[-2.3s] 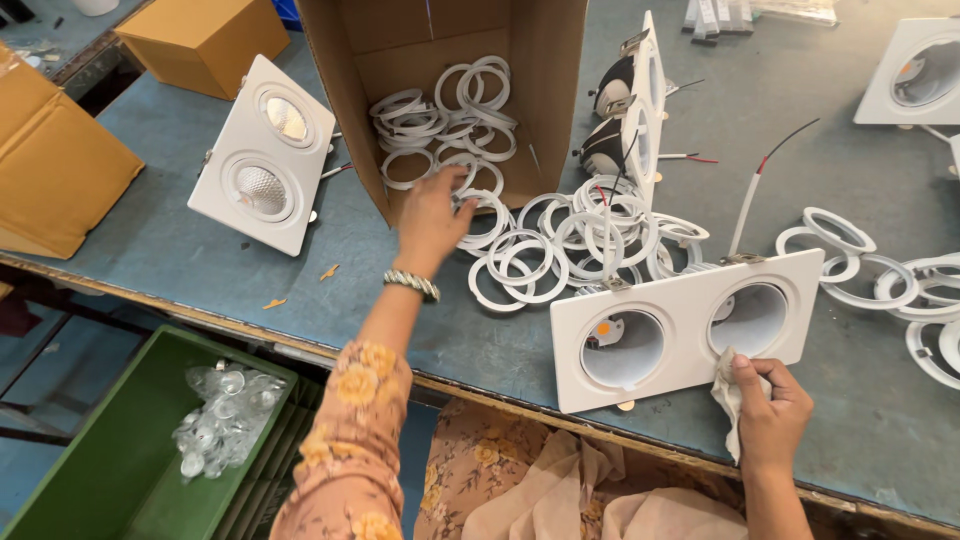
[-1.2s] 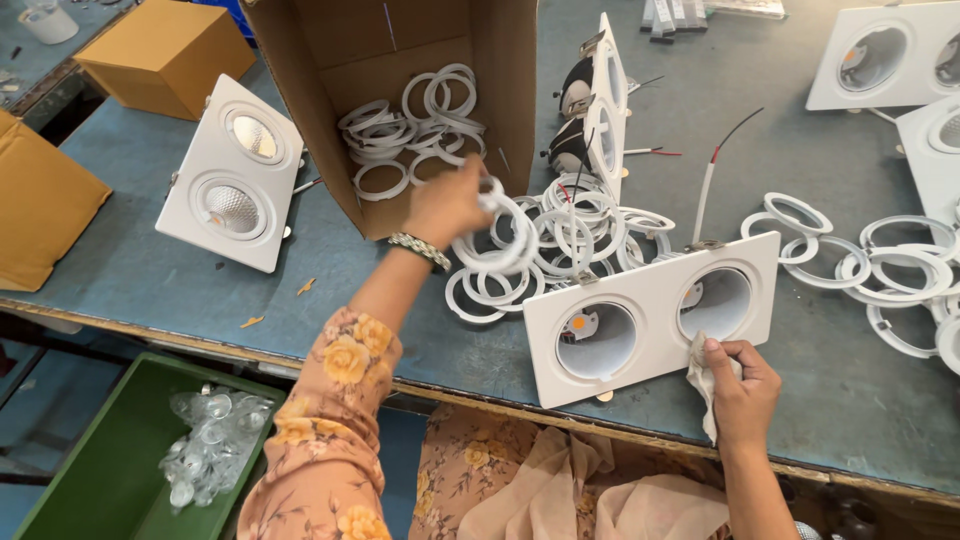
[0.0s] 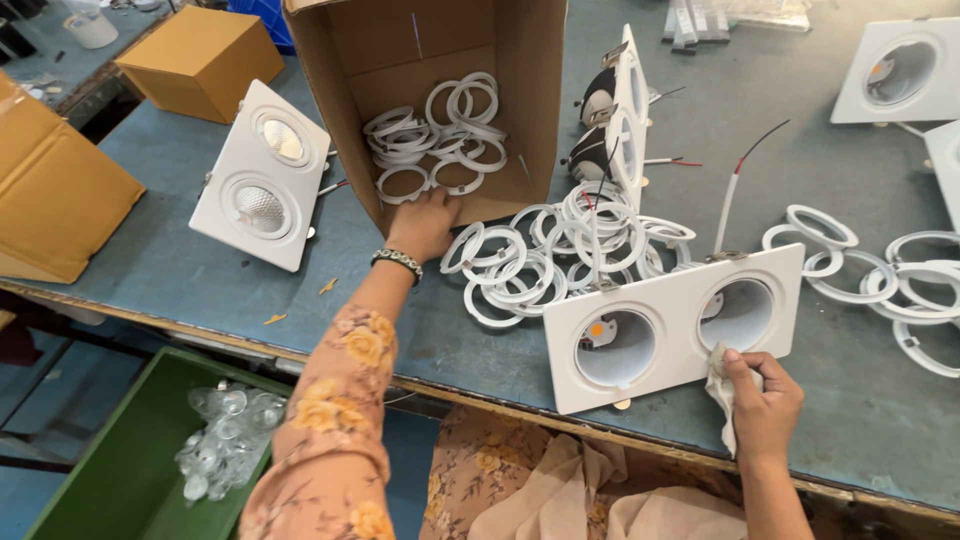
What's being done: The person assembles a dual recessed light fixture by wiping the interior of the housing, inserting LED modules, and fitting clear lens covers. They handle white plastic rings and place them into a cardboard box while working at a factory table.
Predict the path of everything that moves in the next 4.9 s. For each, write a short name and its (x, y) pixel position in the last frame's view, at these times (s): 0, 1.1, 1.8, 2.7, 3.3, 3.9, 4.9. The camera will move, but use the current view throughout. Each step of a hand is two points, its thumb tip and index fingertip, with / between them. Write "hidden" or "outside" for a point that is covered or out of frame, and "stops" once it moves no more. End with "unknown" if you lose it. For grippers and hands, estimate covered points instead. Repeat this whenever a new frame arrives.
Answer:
white dual recessed light housing: (677, 328) (666, 331) (653, 326) (653, 326) (656, 320) (660, 325) (667, 321)
off-white wiping cloth: (722, 390) (713, 398) (727, 350) (719, 307) (737, 330) (756, 355) (597, 331)
open cardboard box with white label: (435, 105) (448, 92) (499, 138) stops
left hand: (444, 231)/(454, 204) (474, 166)/(458, 117) (580, 353)/(563, 317) (579, 353)/(563, 318) (577, 352)/(561, 316) (581, 351)/(564, 314) (571, 340)/(572, 314)
right hand: (729, 355)/(725, 366) (726, 358)/(723, 366) (742, 328)/(755, 322) (730, 319)/(721, 305) (720, 321)/(716, 311) (773, 321)/(769, 306) (625, 358)/(610, 333)

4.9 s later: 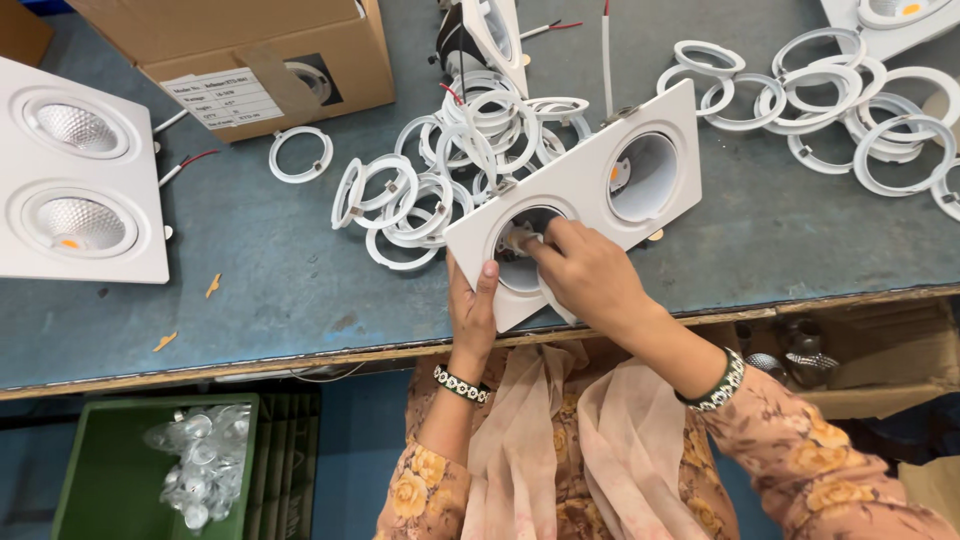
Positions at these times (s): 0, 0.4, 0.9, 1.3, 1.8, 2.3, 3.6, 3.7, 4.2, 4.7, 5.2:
off-white wiping cloth: (521, 240) (523, 238) (522, 236) (535, 239) (734, 248) (734, 225) stops
silver faceted reflector cup: hidden hidden hidden hidden hidden hidden hidden hidden hidden (812, 333) (639, 297)
right hand: (550, 259)/(528, 239) (531, 263)/(517, 245) (539, 260)/(518, 241) (547, 266)/(529, 248) (746, 228)/(747, 206) (763, 417)/(744, 421) (725, 322)/(735, 290) (727, 328)/(735, 292) (720, 316)/(728, 292) (786, 338)/(822, 326) (625, 337)/(664, 296)

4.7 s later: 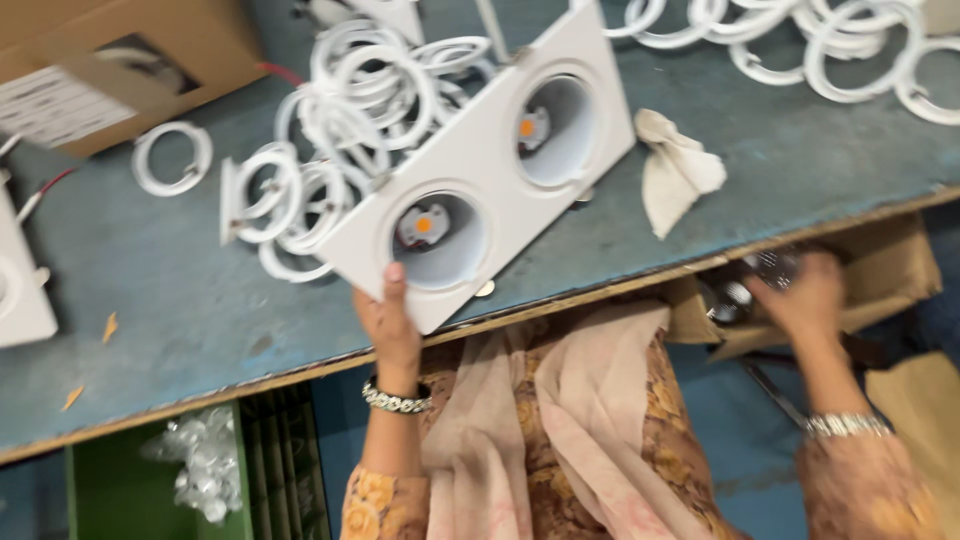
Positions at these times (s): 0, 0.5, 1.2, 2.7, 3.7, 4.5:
silver faceted reflector cup: (773, 270) (564, 287) (441, 253) (432, 242) (429, 253) (440, 245)
left hand: (394, 267)/(384, 240) (402, 286)/(378, 234) (429, 272)/(377, 233) (429, 262)/(385, 236) (428, 274)/(374, 244) (417, 261)/(380, 247)
right hand: (747, 279)/(783, 262) (557, 330)/(589, 286) (458, 294)/(448, 254) (457, 274)/(447, 236) (449, 279)/(431, 256) (451, 292)/(444, 248)

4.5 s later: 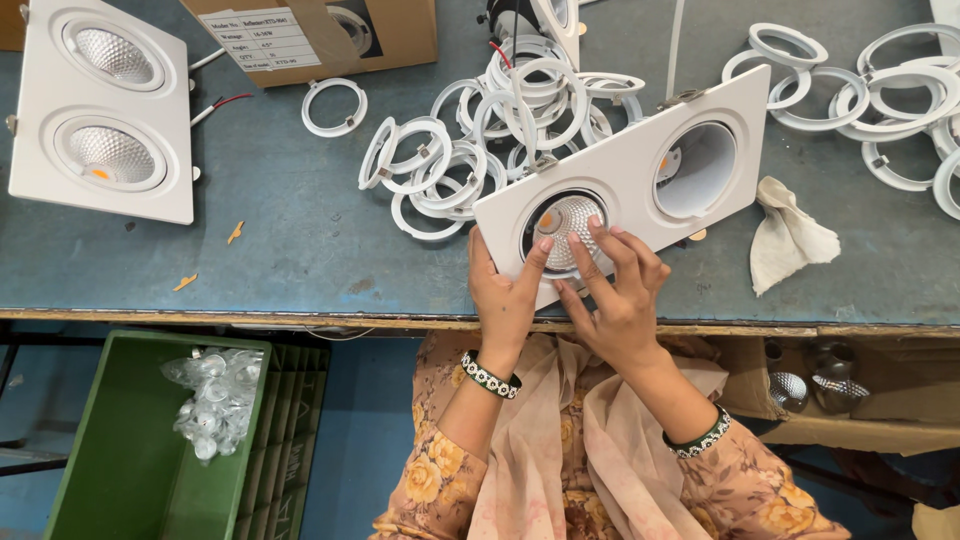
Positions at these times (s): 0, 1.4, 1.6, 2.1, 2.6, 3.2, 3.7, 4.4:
white dual recessed light housing: (626, 192) (604, 185) (607, 182) (590, 186) (585, 184) (605, 196) (616, 192) (584, 233)
silver faceted reflector cup: (569, 234) (508, 231) stops
silver faceted reflector cup: hidden hidden hidden hidden hidden hidden (842, 369) (861, 274)
left hand: (548, 241)/(514, 222) (506, 233)/(492, 213) (512, 229)/(498, 205) (501, 227)/(487, 205) (502, 220)/(487, 199) (494, 235)/(486, 216) (528, 232)/(503, 208) (652, 328)/(635, 277)
right hand: (561, 280)/(572, 237) (604, 343)/(598, 335) (773, 374)/(761, 381) (753, 345)/(761, 305) (770, 319)/(783, 299) (759, 315)/(777, 299) (830, 363)/(844, 347) (848, 294)/(881, 258)

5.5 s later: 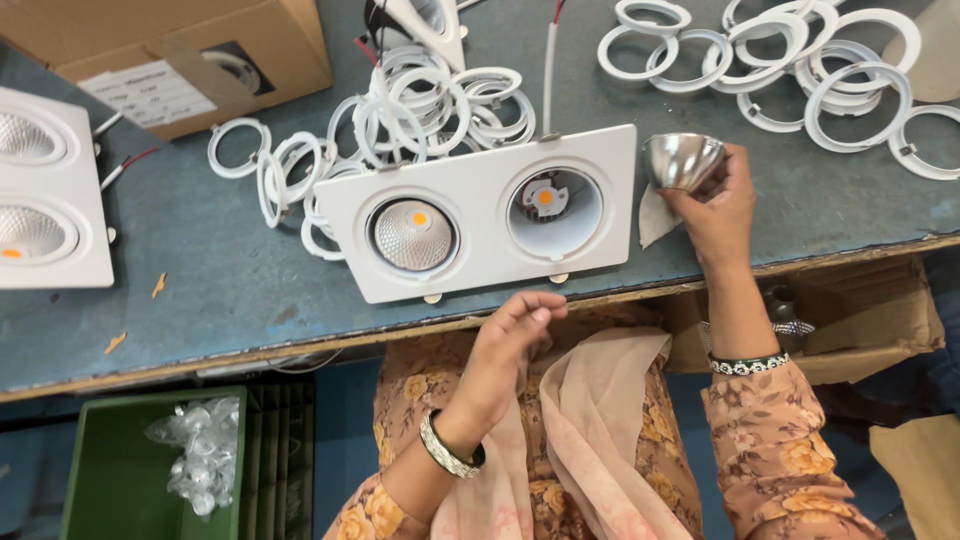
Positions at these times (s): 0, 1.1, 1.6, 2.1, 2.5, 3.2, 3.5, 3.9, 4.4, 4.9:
silver faceted reflector cup: (684, 160) (662, 274) (602, 269) (560, 228) (557, 219) (555, 214) (556, 212) stops
left hand: (546, 315)/(560, 303) (616, 308)/(618, 259) (566, 294)/(562, 237) (531, 246)/(533, 200) (529, 225)/(528, 205) (532, 211)/(521, 191) (531, 203)/(508, 161) (533, 203)/(487, 125) (535, 202)/(503, 130) (539, 196)/(507, 134)
right hand: (663, 188)/(698, 151) (645, 275)/(703, 268) (589, 314)/(628, 253) (569, 248)/(584, 192) (575, 219)/(579, 201) (574, 203)/(576, 186) (544, 256)/(562, 209) (542, 257)/(566, 207) (542, 257)/(557, 218) (546, 254)/(556, 225)

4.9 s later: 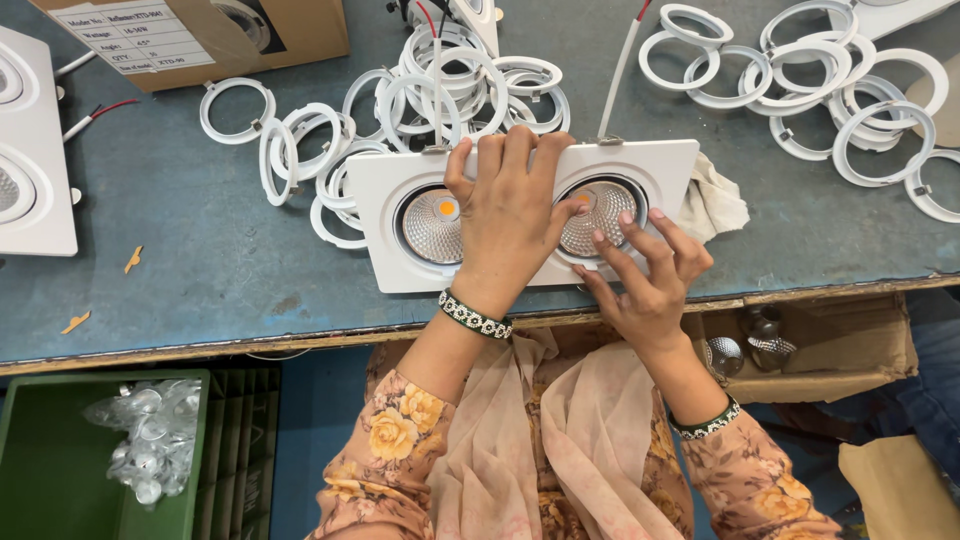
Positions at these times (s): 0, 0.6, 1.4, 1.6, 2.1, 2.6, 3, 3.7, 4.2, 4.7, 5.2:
white dual recessed light housing: (519, 216) (521, 214) (559, 215) (559, 215) (510, 222) (523, 224) (521, 222) (526, 218) stops
white plastic ring: (883, 144) (883, 144) (883, 144) (883, 144) (883, 144) (870, 159) (832, 163) (780, 191) (659, 210) (436, 242) (446, 241)
left hand: (589, 207)/(567, 140) (599, 194)/(559, 151) (631, 209)/(579, 147) (508, 222)/(479, 199) (388, 247)/(368, 231) (397, 237)/(388, 221) (394, 241)/(382, 219) (389, 238)/(384, 221) (389, 253)/(358, 225) (411, 251)/(393, 242) (410, 251)/(395, 257)
right hand: (580, 265)/(596, 237) (588, 267)/(588, 249) (562, 412)/(575, 404) (660, 381)/(664, 392) (785, 243)/(812, 225) (831, 195)/(840, 187) (885, 179)/(873, 171) (802, 191)/(813, 180) (704, 185)/(706, 184) (428, 204)/(422, 197) (501, 246)/(503, 233)

